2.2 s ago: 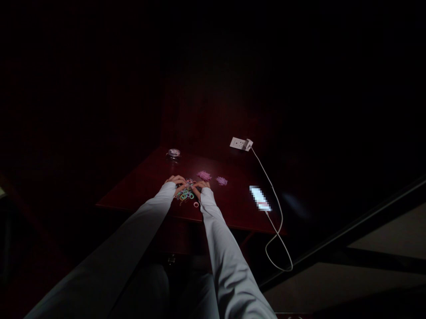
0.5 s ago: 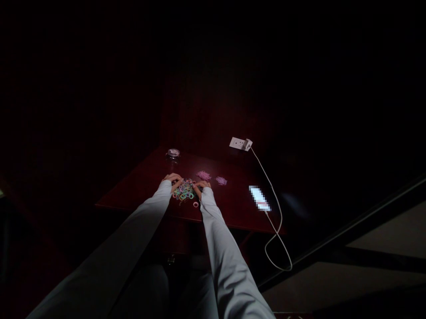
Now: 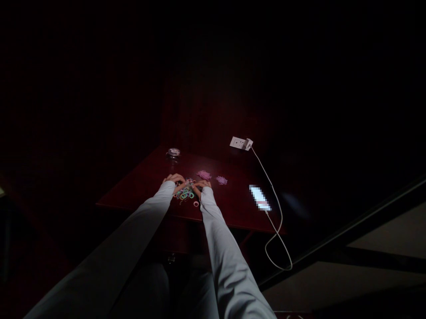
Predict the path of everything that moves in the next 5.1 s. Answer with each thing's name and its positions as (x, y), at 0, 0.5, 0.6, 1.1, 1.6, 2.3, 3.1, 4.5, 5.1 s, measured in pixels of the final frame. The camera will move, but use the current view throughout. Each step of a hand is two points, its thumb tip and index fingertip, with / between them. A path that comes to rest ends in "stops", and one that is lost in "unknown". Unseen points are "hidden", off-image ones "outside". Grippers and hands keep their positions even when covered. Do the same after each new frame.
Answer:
right hand: (191, 185)/(190, 187) (190, 186)/(190, 187) (190, 185)/(190, 187) (191, 186)/(190, 188) (197, 181)/(196, 185) (213, 179)/(212, 181) (228, 180)/(225, 182) (194, 189)/(189, 185) (194, 189)/(191, 190)

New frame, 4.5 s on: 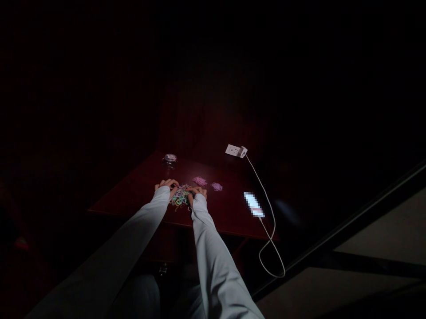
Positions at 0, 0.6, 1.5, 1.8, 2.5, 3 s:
left hand: (175, 187)/(178, 188) (180, 195)/(181, 194) (182, 192)/(182, 194) stops

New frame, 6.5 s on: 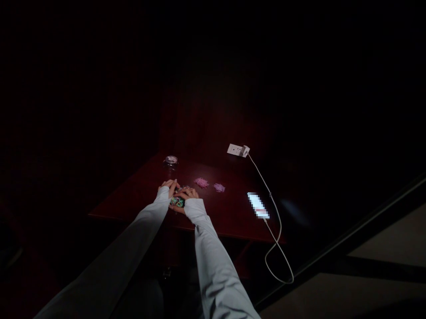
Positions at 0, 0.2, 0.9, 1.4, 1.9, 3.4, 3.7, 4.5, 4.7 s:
right hand: (170, 206)/(173, 195) (172, 203)/(174, 197) (192, 189)/(191, 188) (194, 188)/(193, 189) (196, 185)/(195, 189) (186, 194)/(185, 195) stops

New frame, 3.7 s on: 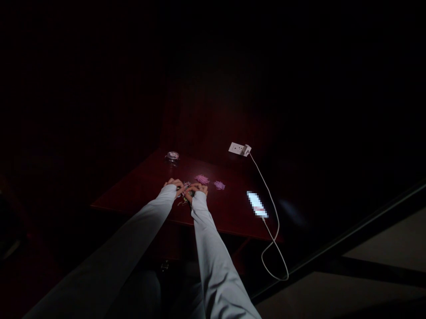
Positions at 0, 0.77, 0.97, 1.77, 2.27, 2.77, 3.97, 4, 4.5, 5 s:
left hand: (182, 188)/(183, 191) (183, 184)/(180, 189) (184, 183)/(182, 188) (185, 185)/(183, 189) (184, 185)/(182, 189) (184, 186)/(181, 190) (185, 185)/(184, 189) (186, 185)/(184, 190) (187, 189)/(187, 192) (178, 178)/(181, 181)
right hand: (187, 191)/(185, 193) (187, 189)/(185, 191) (187, 188)/(186, 190) (189, 187)/(188, 190) (190, 187)/(187, 190) (189, 189)/(188, 191) (198, 189)/(197, 191) (197, 189)/(196, 192) (212, 186)/(209, 188) (226, 187)/(224, 189)

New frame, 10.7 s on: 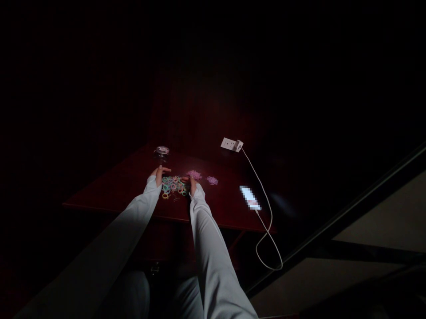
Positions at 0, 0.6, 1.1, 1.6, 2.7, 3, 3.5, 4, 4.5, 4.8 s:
left hand: (161, 163)/(169, 172) (184, 191)/(182, 178) (176, 179)/(177, 178) (173, 177)/(177, 175) (175, 181)/(175, 182) (174, 181)/(175, 181) (176, 181)/(176, 182) (177, 178)/(177, 181) (180, 182)/(180, 182) (180, 181)/(180, 183)

